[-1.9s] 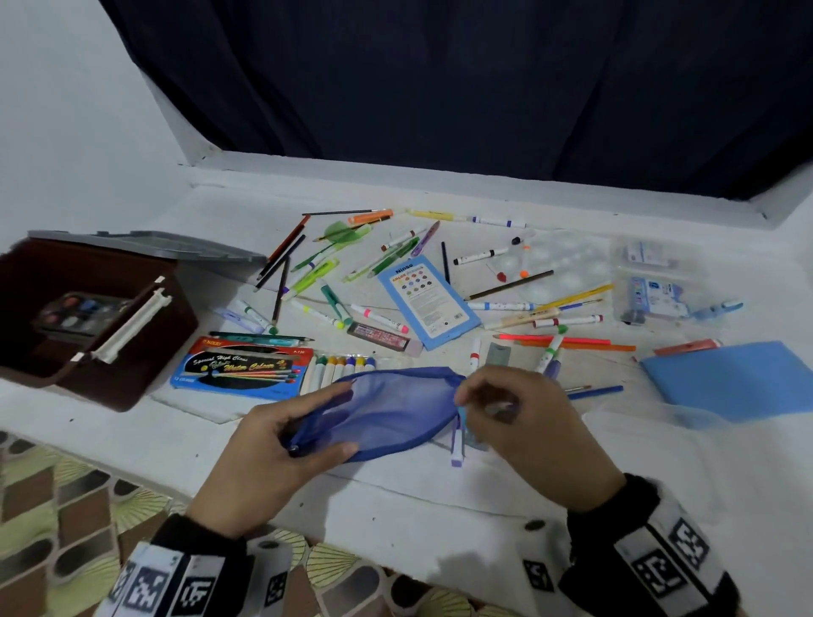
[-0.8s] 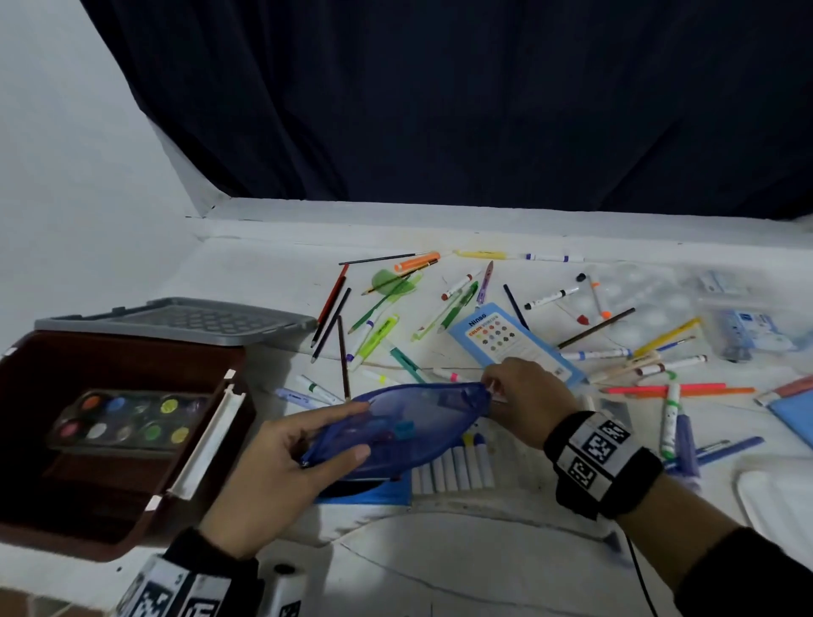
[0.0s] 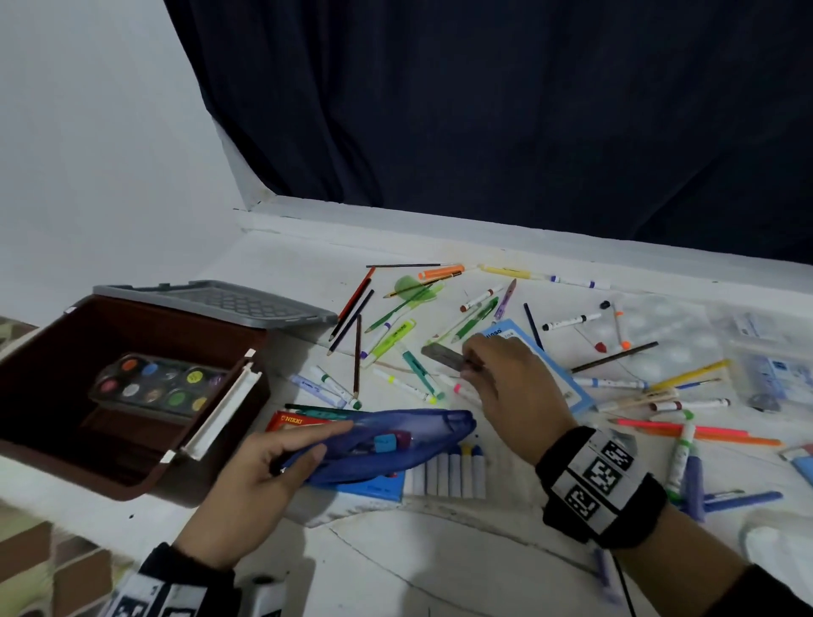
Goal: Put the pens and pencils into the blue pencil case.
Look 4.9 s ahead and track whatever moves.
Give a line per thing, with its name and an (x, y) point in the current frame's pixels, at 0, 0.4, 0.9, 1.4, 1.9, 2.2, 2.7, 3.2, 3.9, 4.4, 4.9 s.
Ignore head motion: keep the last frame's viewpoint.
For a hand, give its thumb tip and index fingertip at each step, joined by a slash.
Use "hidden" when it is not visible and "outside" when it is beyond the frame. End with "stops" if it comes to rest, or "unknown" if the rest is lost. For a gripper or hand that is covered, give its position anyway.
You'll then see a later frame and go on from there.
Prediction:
blue mesh pencil case: (379, 445) (350, 447) (302, 485) (304, 493) (354, 442) (415, 413) (512, 404) (519, 408) (509, 415) (506, 421) (480, 407)
flat pink case: (447, 357) (343, 451) hidden hidden hidden hidden hidden hidden hidden hidden hidden
teal pen: (324, 410) (324, 410) (324, 410) (336, 411) (412, 331) (422, 375) (522, 421) (523, 425) (507, 428) hidden hidden
clear ruler: (626, 455) (626, 455) (626, 455) (626, 455) (626, 455) (626, 455) (625, 471) (624, 487) (600, 353) (473, 421) hidden
left hand: (324, 452)/(352, 427) (323, 488)/(331, 430) (251, 529)/(261, 476) (247, 524)/(259, 482) (310, 468)/(320, 429) (381, 443)/(390, 389) (469, 438)/(477, 384) (462, 418)/(481, 382) (455, 416)/(476, 392) (473, 449)/(494, 398) (449, 435)/(467, 386)
right hand: (464, 372)/(467, 367) (388, 439)/(349, 432) (377, 375)/(365, 381) (369, 413)/(369, 409) (442, 353)/(437, 353) (469, 395)/(463, 391) (604, 410)/(593, 406) (629, 502)/(637, 477) (637, 410)/(631, 396) (542, 422)/(510, 412) (525, 413)/(505, 414)

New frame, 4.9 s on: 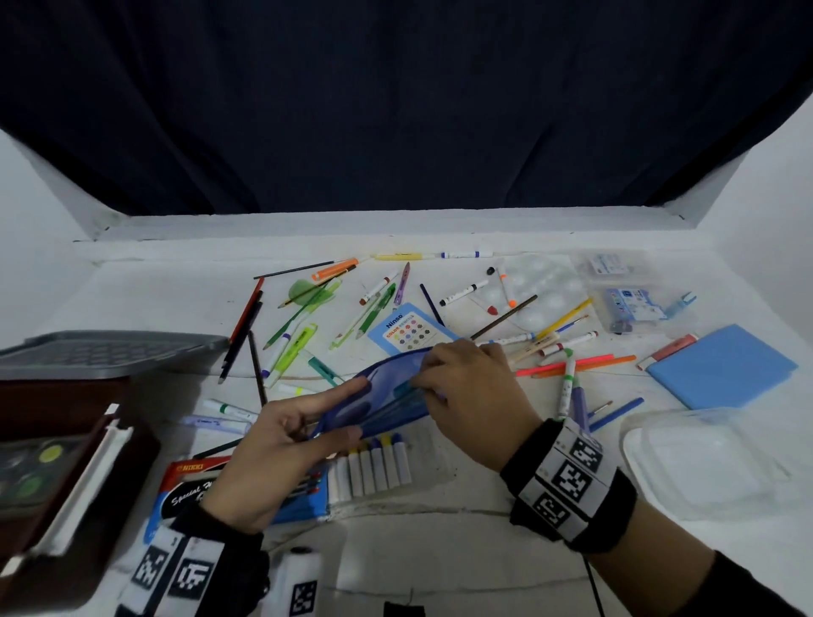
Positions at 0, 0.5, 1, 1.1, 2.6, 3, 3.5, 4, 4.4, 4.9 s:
blue mesh pencil case: (381, 399) (332, 389) (282, 408) (280, 410) (266, 446) (257, 451) (268, 441) (257, 421) (278, 377) (281, 357)
dark green pen: (376, 310) (376, 310) (375, 303) (376, 304) (285, 451) (277, 455) (282, 444) hidden hidden hidden
light green and white pen: (353, 323) (353, 323) (353, 323) (353, 323) (353, 323) (343, 344) (303, 305) (277, 398) (297, 375) (298, 355)
left hand: (355, 436)/(366, 382) (297, 415)/(307, 380) (227, 439)/(237, 406) (225, 441)/(234, 407) (222, 488)/(222, 436) (188, 480)/(209, 447) (212, 476)/(224, 433) (231, 456)/(235, 403) (234, 418)/(237, 372) (244, 389)/(246, 353)
right hand: (426, 393)/(410, 398) (360, 367)/(354, 371) (362, 319)/(359, 323) (366, 324)/(361, 325) (350, 325)/(333, 313) (357, 337)/(338, 336) (295, 305)/(294, 293) (266, 395)/(250, 387) (314, 273)/(309, 277) (323, 302)/(306, 295)

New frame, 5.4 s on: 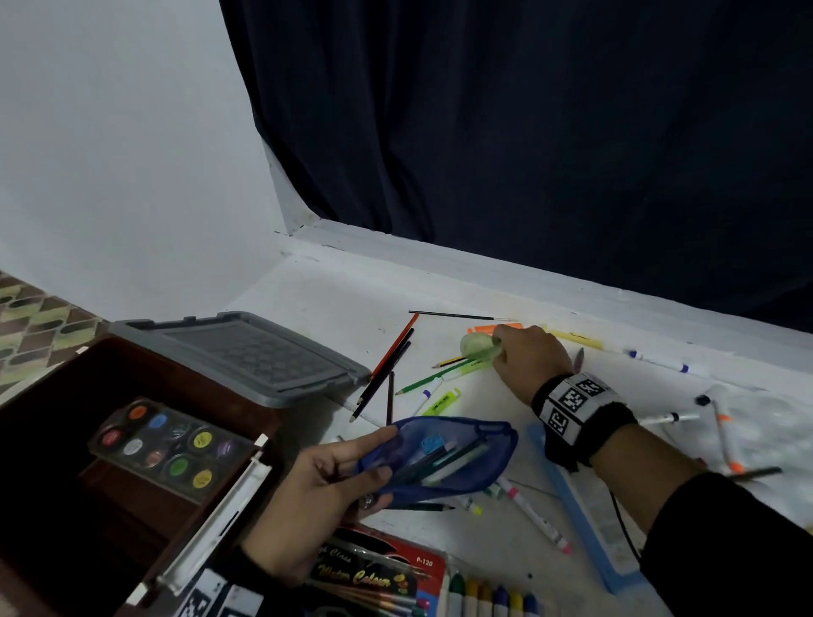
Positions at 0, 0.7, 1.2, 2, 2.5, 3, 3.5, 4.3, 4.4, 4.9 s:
blue mesh pencil case: (434, 458) (443, 439) (441, 429) (447, 475) (498, 533) (628, 608) (593, 574) (469, 458) (466, 455) (477, 492)
light green and white pen: (455, 464) (479, 441) (467, 431) hidden hidden hidden hidden hidden hidden hidden
green translucent protractor: (479, 346) (466, 450) (447, 440) (456, 487) hidden hidden hidden hidden hidden hidden
yellow and black pencil: (457, 360) (457, 360) (460, 361) (494, 337) (523, 495) (605, 616) (604, 582) (489, 452) (485, 450) (497, 490)
left hand: (390, 475)/(403, 433) (399, 470)/(413, 413) (397, 460)/(407, 410) (399, 510)/(415, 453) (467, 560)/(487, 489) outside/(610, 553) (531, 591)/(560, 515) (430, 510)/(433, 426) (428, 503)/(430, 422) (421, 531)/(443, 463)
right hand: (500, 350)/(494, 339) (505, 377)/(485, 370) (476, 355)/(460, 346) (503, 347)/(498, 342) (532, 513)/(499, 509) (654, 612)/(620, 593) (701, 468)/(686, 465) (594, 408)/(567, 398) (596, 403)/(571, 398) (598, 363)/(596, 354)

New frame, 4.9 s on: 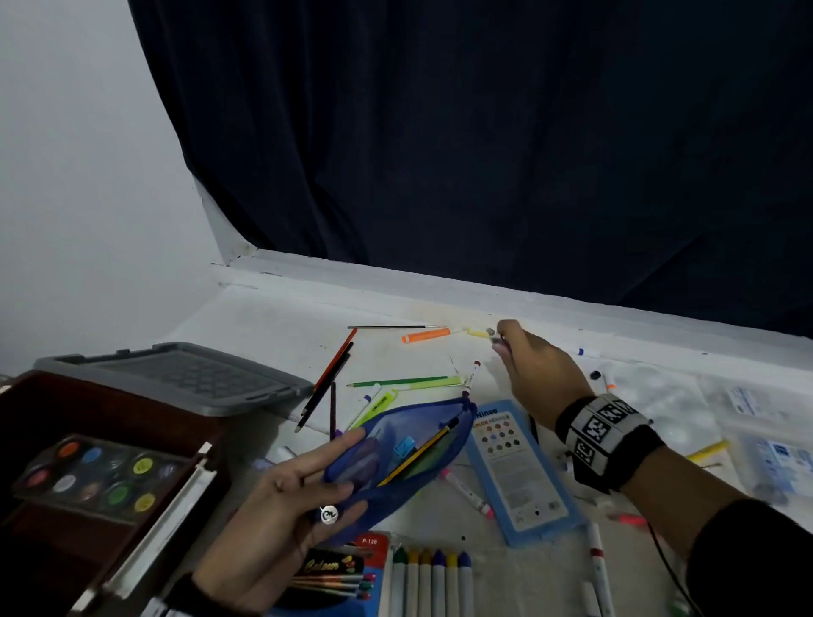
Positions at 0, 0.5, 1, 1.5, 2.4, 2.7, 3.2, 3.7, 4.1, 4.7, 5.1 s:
blue mesh pencil case: (400, 455) (413, 561) (447, 562) (513, 556) (693, 567) (756, 553) (745, 532) (747, 528) (747, 531) (761, 536) (735, 531)
yellow and black pencil: (418, 453) hidden hidden hidden hidden hidden hidden (778, 542) (766, 541) (788, 547) (745, 541)
purple pen: (499, 343) (407, 525) (455, 572) (538, 576) (731, 603) hidden hidden hidden hidden hidden hidden
clear plastic hinged box with blue label: (769, 439) (769, 439) (769, 439) (769, 439) (769, 439) (769, 439) (780, 448) outside (805, 423) outside outside
small black sharpener: (769, 492) (769, 492) (769, 492) (769, 492) (769, 492) (769, 492) (769, 492) (769, 492) (769, 492) (769, 492) (765, 514)
left hand: (355, 494)/(371, 436) (388, 572)/(417, 510) (389, 581)/(437, 522) (457, 514)/(491, 490) (599, 512)/(665, 506) (678, 527)/(714, 496) (688, 511)/(710, 484) (686, 503)/(714, 481) (682, 507)/(707, 482) (709, 519)/(721, 492) (676, 524)/(698, 482)
right hand: (499, 346)/(498, 340) (423, 529)/(398, 517) (496, 505)/(488, 506) (598, 545)/(586, 512) outside outside outside/(812, 450) outside outside outside (800, 511)/(758, 478)

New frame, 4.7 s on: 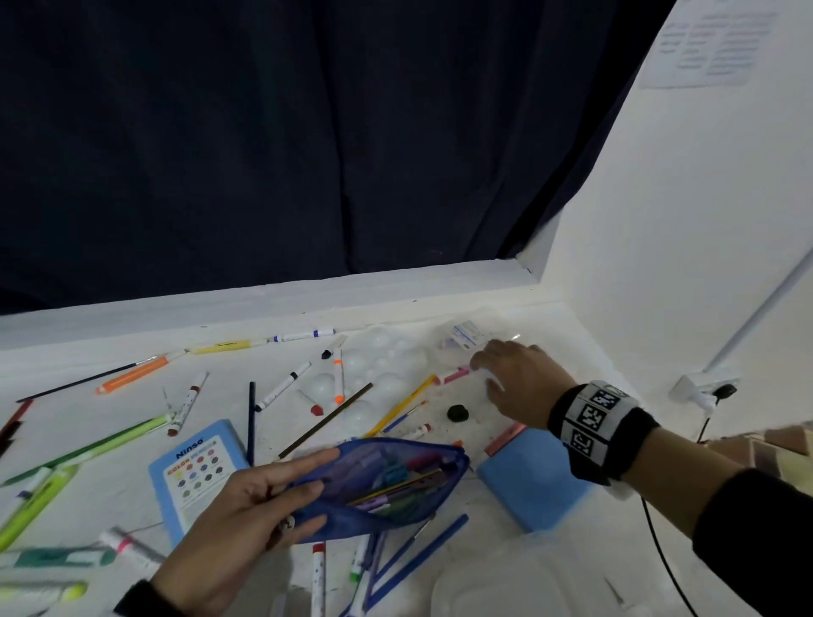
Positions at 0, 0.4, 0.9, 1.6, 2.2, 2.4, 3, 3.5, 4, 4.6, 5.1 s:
blue mesh pencil case: (375, 487) (372, 485) (348, 492) (375, 486) (378, 487) (378, 488) (356, 522) outside outside outside outside
yellow and black pencil: (396, 486) (380, 491) (381, 491) (383, 491) (381, 493) (384, 493) (369, 522) outside hidden hidden hidden
clear plastic hinged box with blue label: (483, 346) (494, 359) (494, 359) (485, 356) (471, 375) (455, 404) (460, 397) stops
small black sharpener: (457, 413) (430, 444) (376, 505) (378, 509) (379, 510) (381, 510) (365, 540) hidden hidden hidden hidden
left hand: (325, 495)/(345, 459) (321, 505)/(340, 451) (324, 511)/(346, 455) (325, 508)/(346, 457) (327, 511)/(347, 460) (327, 513)/(349, 464) (312, 547)/(332, 483) outside outside outside outside
right hand: (490, 378)/(468, 361) (471, 420)/(446, 404) (391, 474)/(365, 471) (472, 400)/(494, 339) (463, 419)/(476, 346) (463, 456)/(465, 371) (405, 503)/(410, 489) outside outside outside outside

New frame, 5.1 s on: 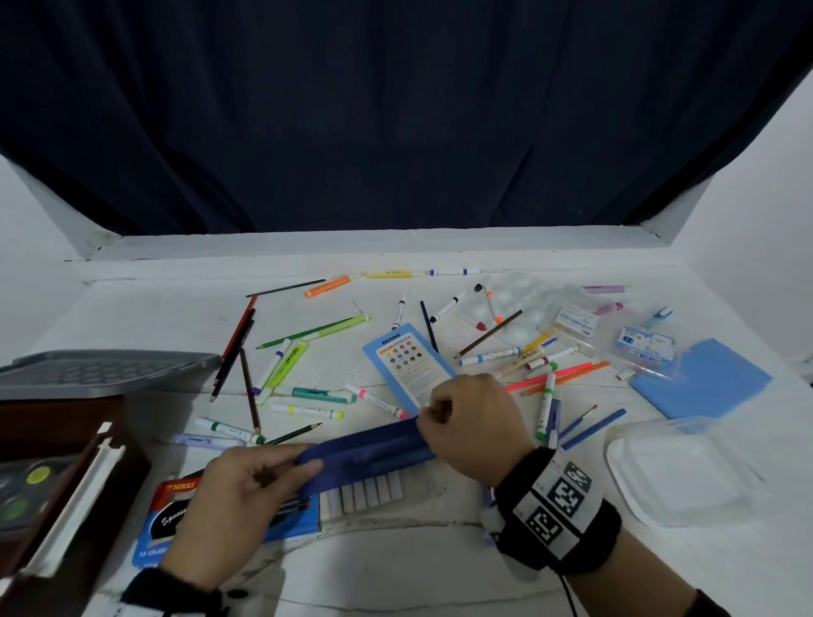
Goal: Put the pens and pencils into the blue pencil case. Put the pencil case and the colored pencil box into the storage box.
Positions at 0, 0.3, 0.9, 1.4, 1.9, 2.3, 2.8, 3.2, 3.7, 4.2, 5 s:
blue mesh pencil case: (368, 454) (372, 450) (355, 442) (204, 427) outside outside outside outside (2, 469) (17, 481) (17, 481)
left hand: (315, 468)/(332, 450) (293, 469)/(308, 450) (228, 474)/(244, 427) outside outside outside outside outside outside outside (274, 484)/(289, 435)
right hand: (423, 410)/(449, 429) (463, 392)/(479, 413) (391, 430)/(397, 435) (233, 438)/(243, 451) outside outside outside outside outside outside (452, 411)/(442, 403)

